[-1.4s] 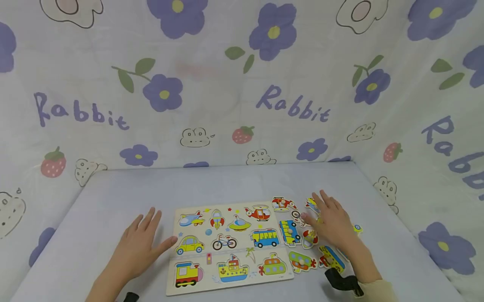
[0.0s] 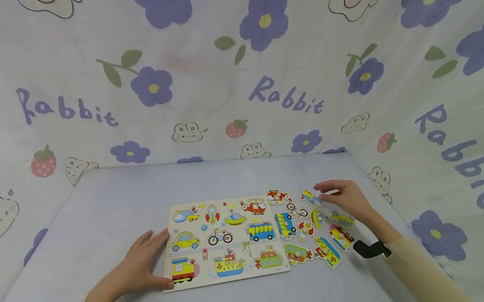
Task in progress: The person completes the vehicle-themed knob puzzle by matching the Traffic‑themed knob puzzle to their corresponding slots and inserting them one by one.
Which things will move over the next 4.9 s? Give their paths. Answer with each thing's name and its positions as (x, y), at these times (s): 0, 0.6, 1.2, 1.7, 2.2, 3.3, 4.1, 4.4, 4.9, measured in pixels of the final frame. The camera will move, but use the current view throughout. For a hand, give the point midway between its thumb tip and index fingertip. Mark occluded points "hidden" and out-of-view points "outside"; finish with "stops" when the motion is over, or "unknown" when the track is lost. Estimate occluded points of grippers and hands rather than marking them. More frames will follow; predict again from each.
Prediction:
airplane puzzle piece: (311, 198) (310, 198) (309, 197) (308, 197) (308, 197) (308, 196) (260, 199) (233, 205) (204, 213)
right hand: (314, 188) (310, 191) (308, 193) (308, 194) (308, 193) (304, 186) (264, 188) (238, 195) (214, 201)

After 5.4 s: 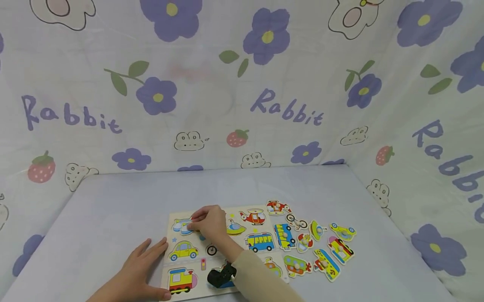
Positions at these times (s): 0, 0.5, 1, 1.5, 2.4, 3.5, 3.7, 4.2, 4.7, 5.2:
right hand: (199, 215) (193, 214) (192, 214) (193, 214) (193, 214) (207, 207) (216, 205) (250, 208) (302, 227) (305, 232)

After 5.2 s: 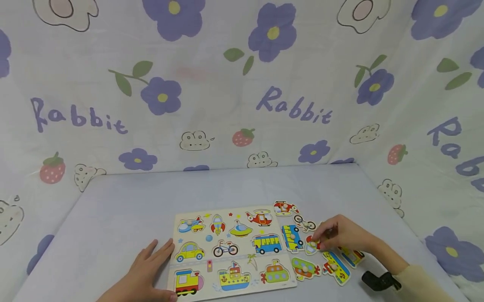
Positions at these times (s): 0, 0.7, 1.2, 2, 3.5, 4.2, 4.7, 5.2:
rocket puzzle piece: (313, 244) (313, 245) (312, 246) (311, 243) (231, 223) (219, 224) stops
right hand: (313, 234) (310, 235) (309, 236) (310, 233) (237, 213) (228, 216) stops

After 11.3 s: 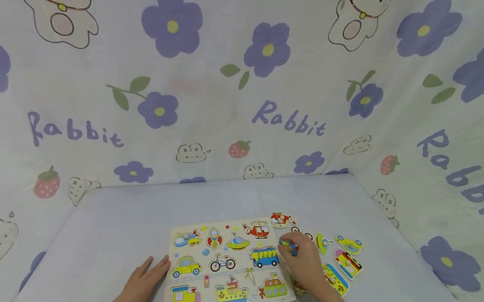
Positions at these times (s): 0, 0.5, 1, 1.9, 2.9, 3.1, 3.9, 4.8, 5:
yellow UFO puzzle piece: (322, 243) (322, 243) (321, 242) (321, 243) (317, 243) (318, 242) (308, 232) (286, 223) (279, 224)
right hand: (279, 231) (320, 226) (320, 232) (319, 233) (316, 233) (316, 233) (308, 224) (288, 215) (282, 216)

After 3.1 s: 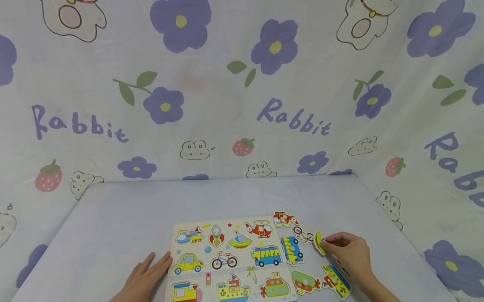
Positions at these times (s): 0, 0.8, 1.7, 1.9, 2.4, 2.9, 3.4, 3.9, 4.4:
yellow UFO puzzle piece: (321, 242) (311, 233) (289, 222) (282, 224) (263, 226) (245, 234) (240, 241) stops
right hand: (319, 233) (311, 224) (291, 214) (285, 215) (267, 217) (252, 224) (247, 231) stops

